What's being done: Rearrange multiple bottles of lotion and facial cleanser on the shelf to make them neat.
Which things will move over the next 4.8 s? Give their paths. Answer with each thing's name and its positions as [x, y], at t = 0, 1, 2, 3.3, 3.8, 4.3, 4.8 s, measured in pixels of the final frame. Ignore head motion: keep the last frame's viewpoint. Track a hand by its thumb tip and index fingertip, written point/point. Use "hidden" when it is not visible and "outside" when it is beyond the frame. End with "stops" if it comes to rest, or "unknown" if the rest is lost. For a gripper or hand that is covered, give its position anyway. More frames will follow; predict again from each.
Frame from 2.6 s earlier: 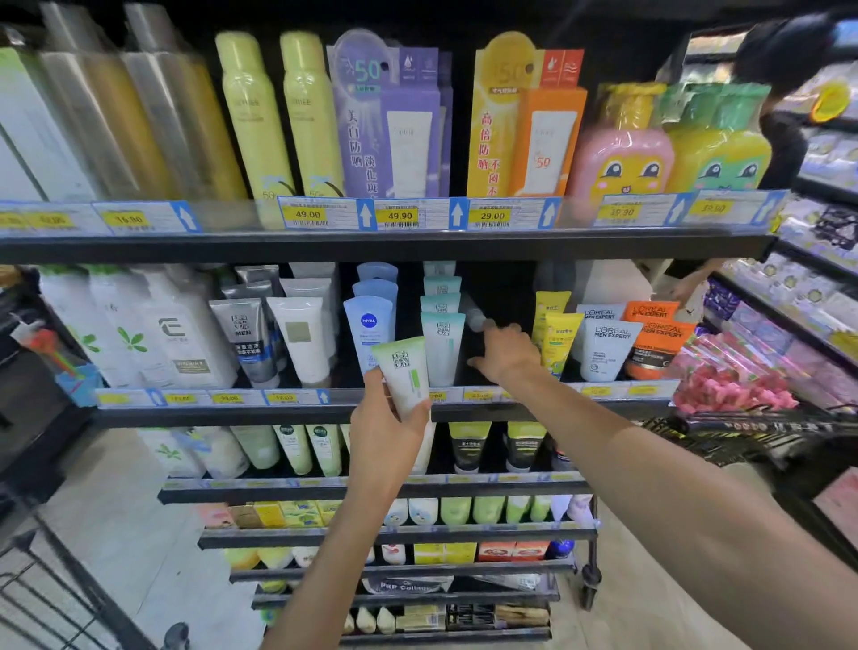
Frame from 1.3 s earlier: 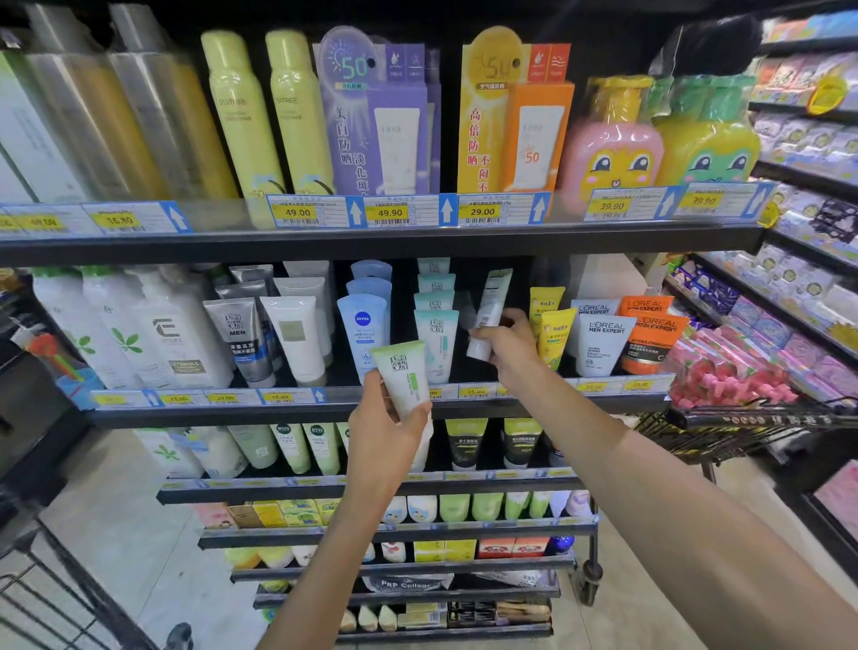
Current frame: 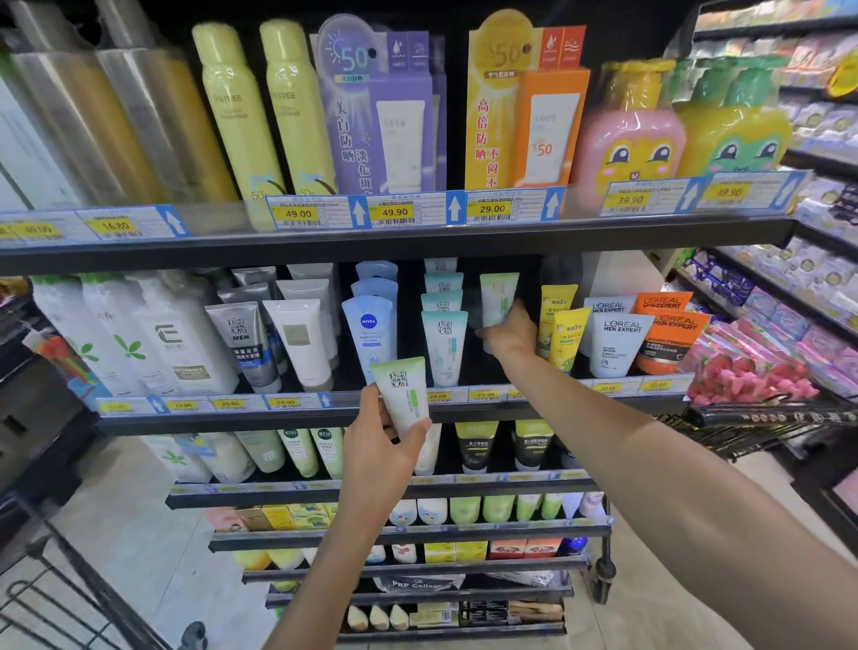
green and white cleanser tube: [404, 394] [418, 402] [412, 403] [424, 404] [425, 408] [424, 410] [422, 414]
green and white cleanser tube: [497, 302] [515, 295] [515, 284] stops
green and white cleanser tube: [476, 315] [476, 315] [476, 315] [476, 315] [476, 315] [475, 327] [474, 342]
left hand: [426, 419]/[400, 393] [439, 426]/[417, 399] [432, 426]/[409, 404] [444, 429]/[424, 401] [445, 432]/[425, 403] [445, 434]/[422, 409] [442, 439]/[420, 409]
right hand: [476, 333]/[501, 313] [486, 332]/[513, 323] [464, 332]/[465, 330] [493, 356]/[474, 341] [465, 345]/[474, 333] [462, 352]/[467, 342] [470, 367]/[483, 338]

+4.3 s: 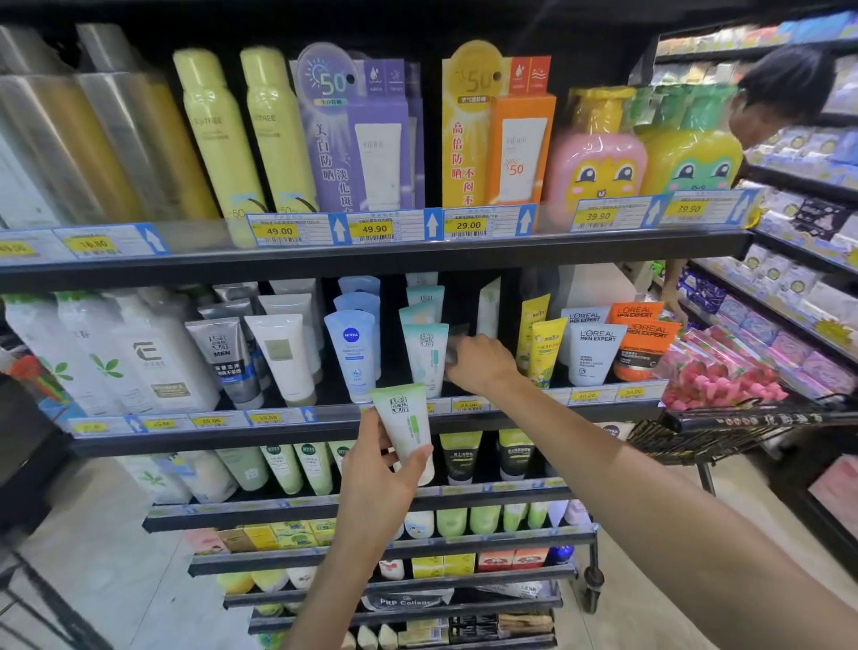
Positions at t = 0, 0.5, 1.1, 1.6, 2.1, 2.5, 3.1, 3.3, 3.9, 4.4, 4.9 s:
green and white cleanser tube: [406, 422] [404, 426] [416, 424] [416, 424] [412, 427] [410, 424] [423, 425] [424, 426] [436, 412] [474, 363] [503, 332]
green and white cleanser tube: [456, 339] [456, 354] [465, 341] [481, 335] [469, 326] [463, 322] [480, 328] [480, 324] [482, 323] [480, 310] [480, 310]
left hand: [427, 445]/[405, 421] [425, 450]/[402, 421] [438, 448]/[416, 417] [439, 449]/[418, 422] [435, 450]/[412, 421] [434, 448]/[411, 419] [445, 450]/[423, 422] [445, 451]/[423, 422] [456, 435]/[434, 409] [492, 386]/[467, 365] [517, 355]/[494, 340]
right hand: [444, 364]/[449, 354] [453, 378]/[465, 350] [469, 364]/[472, 351] [457, 367]/[493, 341] [449, 359]/[485, 333] [444, 356]/[476, 331] [460, 359]/[492, 340] [460, 355]/[495, 336] [459, 360]/[493, 345] [526, 410]/[522, 384] [570, 416]/[566, 391]

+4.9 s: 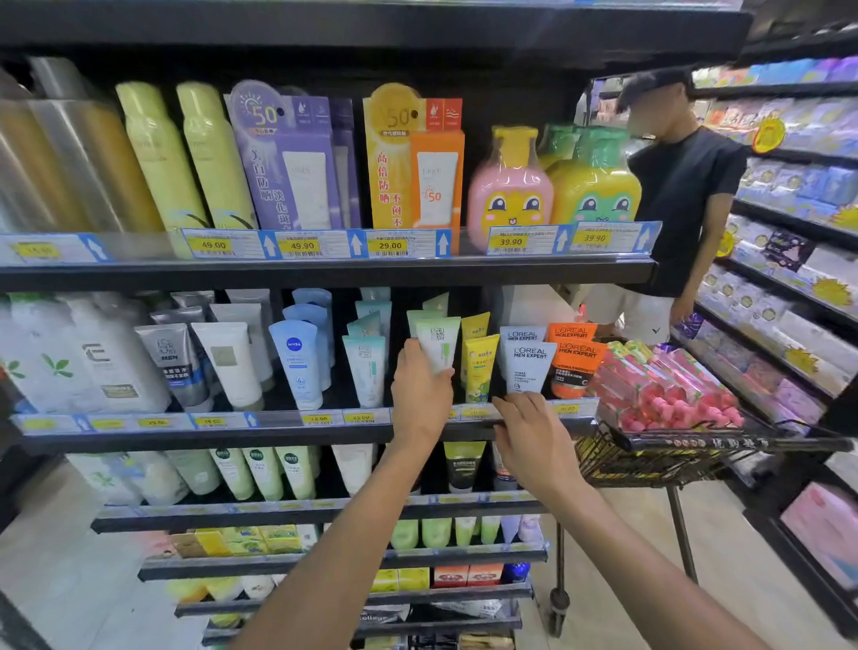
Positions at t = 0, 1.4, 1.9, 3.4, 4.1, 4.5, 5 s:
green and white cleanser tube: [437, 346] [425, 364] stops
left hand: [450, 369]/[429, 354] [316, 396]/[293, 381] [313, 381]/[277, 364] [250, 381]/[214, 362] [197, 384]/[168, 374] [198, 380]/[153, 366] [194, 388]/[154, 373]
right hand: [504, 430]/[502, 406] [391, 400]/[405, 373] [359, 389]/[380, 368] [286, 393]/[322, 362] [296, 389]/[313, 375] stops

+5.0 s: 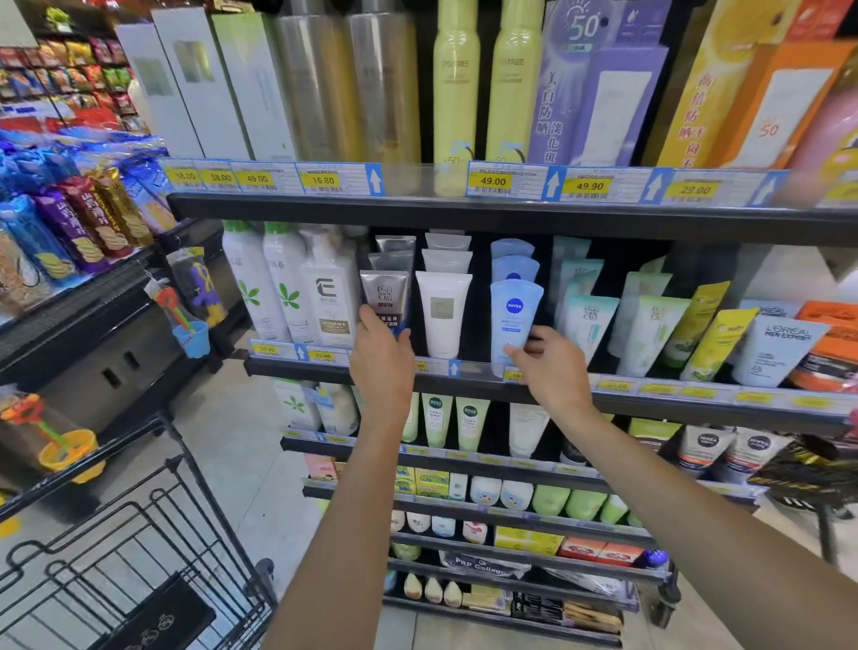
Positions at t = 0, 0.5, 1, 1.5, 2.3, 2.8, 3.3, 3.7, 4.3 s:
left hand: [404, 331]/[370, 313] [438, 364]/[398, 339] [662, 421]/[616, 385] [759, 377]/[705, 336] [724, 354]/[701, 338] [731, 365]/[702, 333] [728, 427]/[679, 381] [634, 509]/[585, 469] [540, 471]/[497, 437]
right hand: [508, 346]/[520, 333] [547, 366]/[568, 333] [756, 423]/[769, 388] outside outside/[847, 348] outside/[842, 346] outside [801, 474]/[807, 450] [607, 462]/[624, 446]

